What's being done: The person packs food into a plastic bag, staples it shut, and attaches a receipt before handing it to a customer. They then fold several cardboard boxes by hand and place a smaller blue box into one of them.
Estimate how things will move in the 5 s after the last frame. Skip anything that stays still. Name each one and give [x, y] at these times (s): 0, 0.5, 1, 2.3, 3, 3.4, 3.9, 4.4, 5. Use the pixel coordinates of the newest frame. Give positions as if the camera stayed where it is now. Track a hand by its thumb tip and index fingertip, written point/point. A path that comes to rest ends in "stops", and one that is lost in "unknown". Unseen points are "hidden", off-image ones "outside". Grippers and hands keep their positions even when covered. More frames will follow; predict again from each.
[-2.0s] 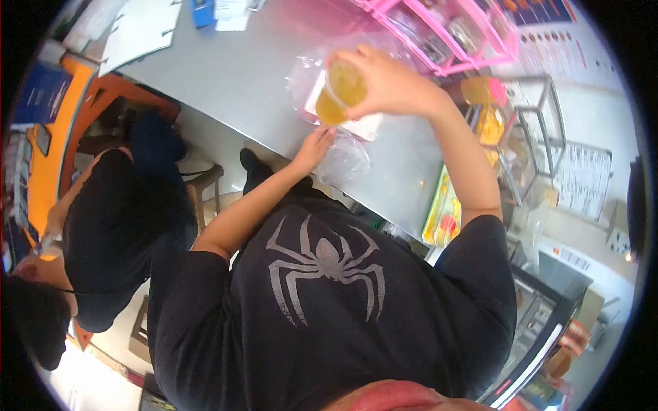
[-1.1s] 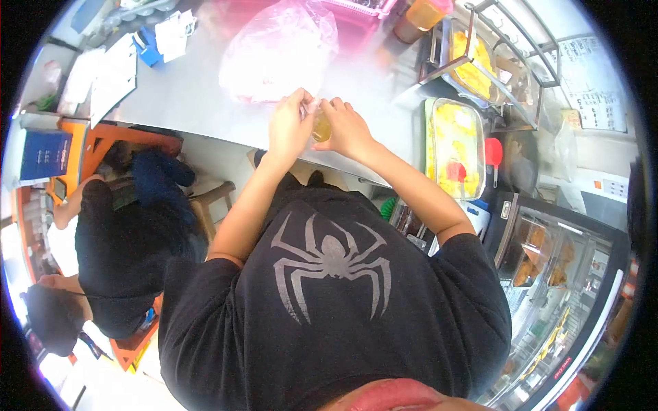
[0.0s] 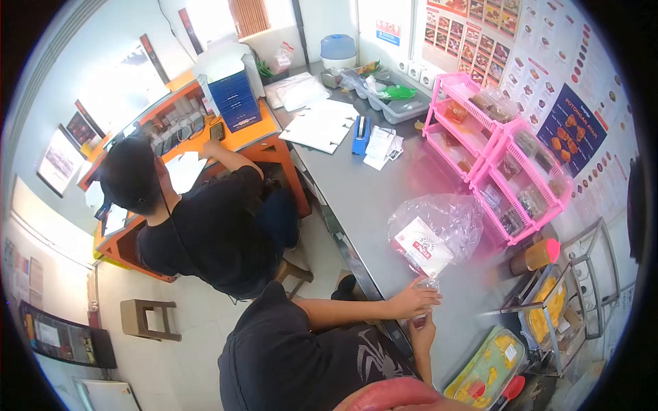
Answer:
left hand: [429, 311]/[437, 303] [429, 311]/[437, 304] [427, 314]/[435, 304] [434, 282]/[434, 286] [427, 270]/[430, 269] [422, 286]/[437, 270] [427, 271]/[428, 254] [437, 283]/[450, 279] [433, 290]/[438, 278]
right hand: [415, 317]/[422, 311] [430, 310]/[423, 313] [452, 310]/[447, 308] [412, 302]/[414, 283] [446, 309]/[450, 298] [447, 309]/[467, 285] [457, 288]/[449, 281] [450, 279]/[443, 273] [453, 276]/[440, 273]

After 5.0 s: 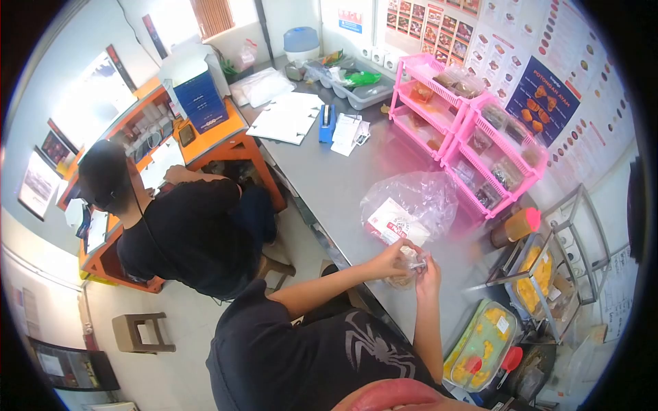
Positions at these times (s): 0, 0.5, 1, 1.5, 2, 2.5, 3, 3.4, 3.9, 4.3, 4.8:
small clear plastic bag: [408, 268] [404, 272] [402, 272] [399, 266] [396, 269] [401, 272] [405, 275] [406, 272] [402, 274] [396, 278] [393, 275]
left hand: [412, 267]/[415, 255] [408, 259]/[413, 258] [414, 254]/[411, 260] [416, 248]/[408, 247] [411, 231]/[407, 235] [409, 256]/[414, 258] [409, 267]/[420, 260] [407, 266]/[418, 245] [409, 265]/[417, 257] [400, 269]/[408, 263] [412, 260]/[409, 260]
right hand: [430, 251]/[417, 250] [414, 270]/[412, 264] [415, 262]/[419, 264] [413, 276]/[413, 271] [394, 293]/[402, 280] [405, 284]/[405, 276] [413, 266]/[408, 265] [421, 261]/[411, 262] [410, 273]/[411, 265] [412, 271]/[413, 269] [406, 267]/[407, 267]

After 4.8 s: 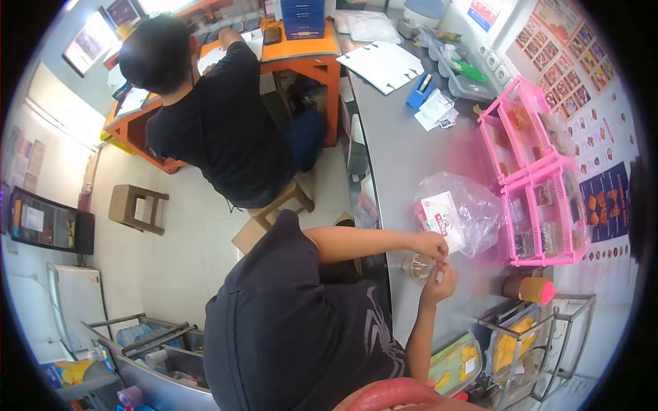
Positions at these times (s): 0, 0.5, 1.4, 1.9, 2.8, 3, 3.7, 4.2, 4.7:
plastic cup of yellow drink: [417, 267] [417, 267] [452, 265] [469, 165] [436, 150] [436, 150] hidden hidden hidden
small clear plastic bag: [422, 266] [426, 261] [460, 260] [473, 160] hidden hidden hidden hidden hidden
large clear plastic carrier bag: [460, 213] [460, 213] [471, 204] [467, 183] [447, 168] [451, 159] [461, 152] [461, 151] [484, 116]
left hand: [444, 262]/[440, 260] [444, 253]/[446, 244] [474, 153]/[474, 156] [470, 124]/[468, 129] [470, 73]/[467, 78] [464, 46]/[465, 51] [461, 51]/[458, 50] [462, 37]/[457, 34] [490, 110]/[493, 115]
right hand: [438, 265]/[439, 267] [417, 274]/[428, 274] [447, 278]/[470, 247] [462, 178]/[477, 151] [446, 183]/[454, 176] [461, 181]/[466, 190] [482, 164]/[484, 171] [479, 160]/[481, 168] [517, 135]/[520, 141]

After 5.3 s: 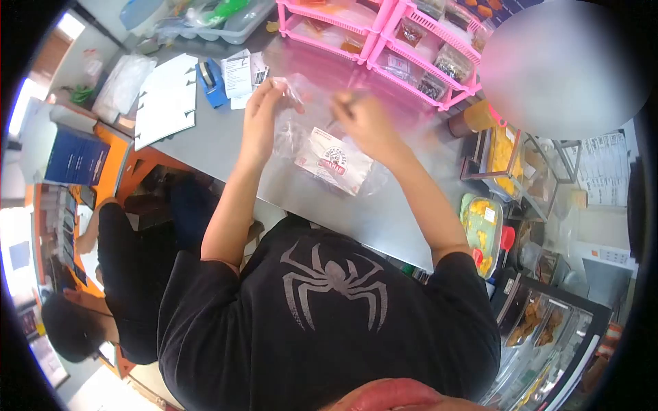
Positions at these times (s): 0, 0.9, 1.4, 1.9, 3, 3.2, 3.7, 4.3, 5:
large clear plastic carrier bag: [327, 142] [319, 140] [310, 138] [309, 125] [316, 147] [314, 152] [359, 167] [341, 177] outside
white food box with red logo: [334, 161] [334, 161] [334, 161] [334, 161] [334, 161] [334, 161] [334, 161] [340, 169] [275, 384]
black drinking straw: [337, 116] [319, 121] [313, 122] [313, 122] [313, 122] [313, 122] hidden hidden hidden
thin white cable tie: hidden hidden hidden hidden [146, 21] [167, 27] hidden hidden hidden
left hand: [284, 86]/[292, 91] [267, 76]/[276, 81] [157, 23]/[160, 20] [179, 26]/[179, 28] [153, 18]/[156, 16] [173, 32]/[176, 28] [330, 152]/[318, 140] [290, 144]/[289, 132] outside
right hand: [331, 106]/[338, 108] [321, 131]/[318, 122] [340, 125]/[339, 119] [338, 111]/[335, 112] [335, 129]/[338, 127] [333, 149]/[343, 151] [405, 213]/[414, 202] [426, 178]/[421, 162] outside/[249, 410]

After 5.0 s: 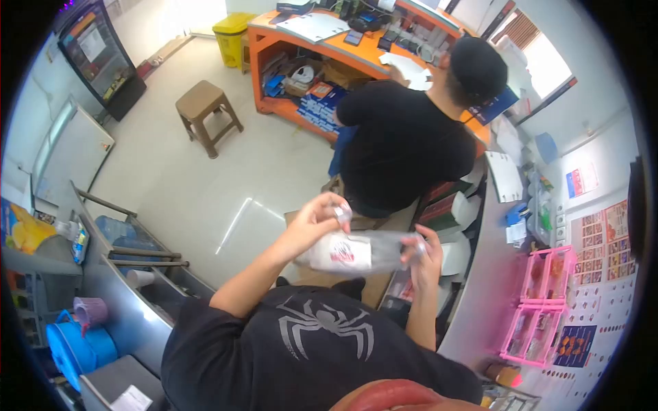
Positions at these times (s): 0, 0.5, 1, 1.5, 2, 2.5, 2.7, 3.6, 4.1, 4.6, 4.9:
plastic cup of yellow drink: hidden hidden [217, 88] [269, 14] [303, 7] stops
large clear plastic carrier bag: [360, 249] [230, 137] [233, 53] outside outside stops
white food box with red logo: [343, 252] [241, 152] [249, 76] [292, 9] [319, 9] [320, 20] stops
printed paper receipt: hidden outside outside outside outside outside outside outside outside stops
left hand: [340, 222]/[348, 208] [199, 82]/[206, 83] [198, 15]/[207, 17] outside outside outside outside outside/[314, 1] outside/[307, 3] stops
right hand: [419, 241]/[418, 228] [254, 102]/[247, 98] [261, 4]/[256, 5] outside outside outside/[395, 3] outside outside outside outside [311, 1]/[314, 3]

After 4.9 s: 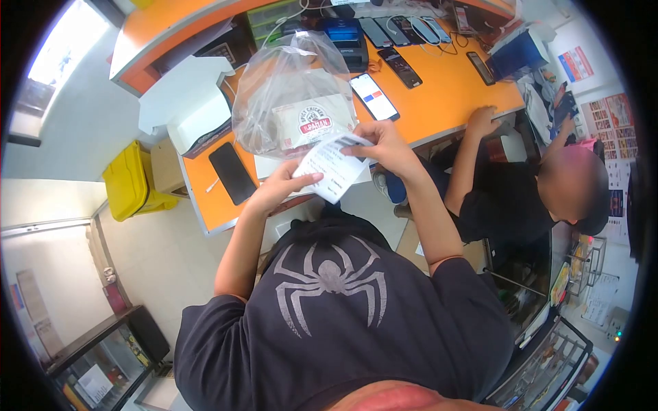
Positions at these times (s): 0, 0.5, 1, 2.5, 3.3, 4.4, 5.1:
large clear plastic carrier bag: [293, 98] [293, 98] [293, 98] [287, 113] [297, 107] stops
thin white cable tie: hidden hidden hidden hidden [270, 239] [187, 234] hidden
printed paper receipt: [333, 165] [321, 152] [333, 142] [306, 138] hidden hidden hidden
left hand: [318, 172]/[321, 165] [288, 149]/[296, 153] [300, 167]/[294, 156] [239, 88]/[241, 56] [180, 208]/[189, 200] [182, 233]/[192, 222] [196, 224]/[200, 219]
right hand: [348, 156]/[346, 146] [340, 151]/[339, 140] [354, 139]/[354, 129] [305, 133]/[308, 131] [243, 193]/[250, 223] [242, 192]/[250, 217] [237, 191]/[246, 219]

